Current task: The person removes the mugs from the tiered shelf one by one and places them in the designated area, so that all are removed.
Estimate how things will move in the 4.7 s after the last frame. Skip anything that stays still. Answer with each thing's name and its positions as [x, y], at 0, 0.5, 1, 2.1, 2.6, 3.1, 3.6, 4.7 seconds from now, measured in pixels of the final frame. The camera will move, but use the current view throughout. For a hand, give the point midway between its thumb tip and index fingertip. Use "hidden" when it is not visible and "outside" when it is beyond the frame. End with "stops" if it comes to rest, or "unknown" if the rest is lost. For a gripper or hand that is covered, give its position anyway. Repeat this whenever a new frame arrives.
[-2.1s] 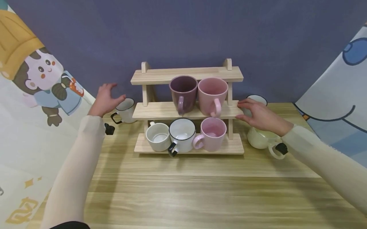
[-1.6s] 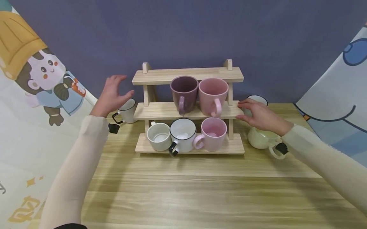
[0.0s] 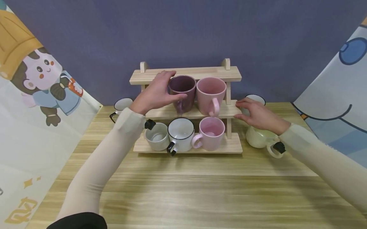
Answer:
dark purple mug: [182, 93] [183, 93] [183, 93] [172, 93] [159, 91] [145, 95] [126, 101] [113, 127]
left hand: [182, 83] [184, 83] [185, 85] [172, 84] [160, 81] [144, 85] [124, 92] [111, 121]

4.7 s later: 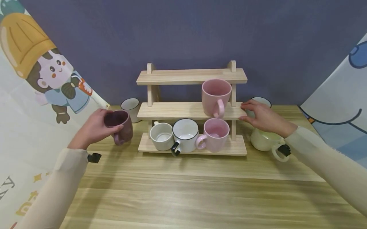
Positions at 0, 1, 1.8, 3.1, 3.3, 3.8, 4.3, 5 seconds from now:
dark purple mug: [119, 126] [125, 126] stops
left hand: [117, 120] [122, 122] [123, 119] [122, 112] [124, 111] [134, 110] [143, 107] [145, 107]

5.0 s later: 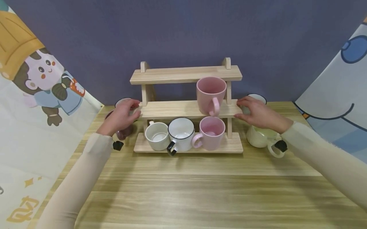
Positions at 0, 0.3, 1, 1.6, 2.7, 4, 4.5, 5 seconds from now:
large dusty pink mug: [211, 95] [211, 95] [211, 95] [211, 95] [211, 95] [247, 93] [265, 94] [275, 101]
right hand: [239, 110] [238, 101] [226, 83] [213, 86] [211, 84] [251, 81] [269, 83] [281, 90]

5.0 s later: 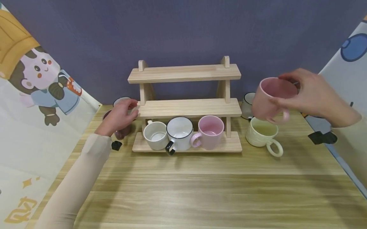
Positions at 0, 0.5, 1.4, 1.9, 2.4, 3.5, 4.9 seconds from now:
large dusty pink mug: [273, 99] [271, 121] [264, 152] stops
right hand: [279, 89] [275, 115] [266, 148] [265, 154] [266, 154] [267, 151] [244, 124]

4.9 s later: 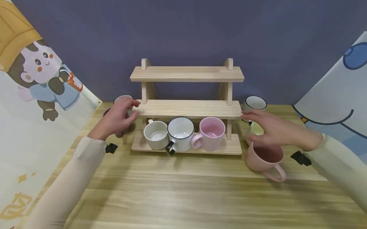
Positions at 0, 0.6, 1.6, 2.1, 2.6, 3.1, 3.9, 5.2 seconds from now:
small off-white cup: [157, 135] [157, 135] [156, 138] [156, 137] [156, 136] [155, 136] [146, 137] [116, 143]
left hand: [139, 109] [150, 126] [156, 137] [157, 137] [159, 135] [157, 134] [148, 134] [116, 141]
right hand: [247, 127] [239, 123] stops

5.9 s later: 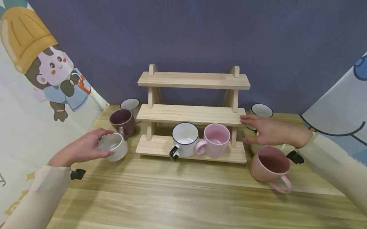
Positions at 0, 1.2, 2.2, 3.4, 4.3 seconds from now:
left hand: [113, 143] [114, 149] [130, 136] [177, 134] [188, 136]

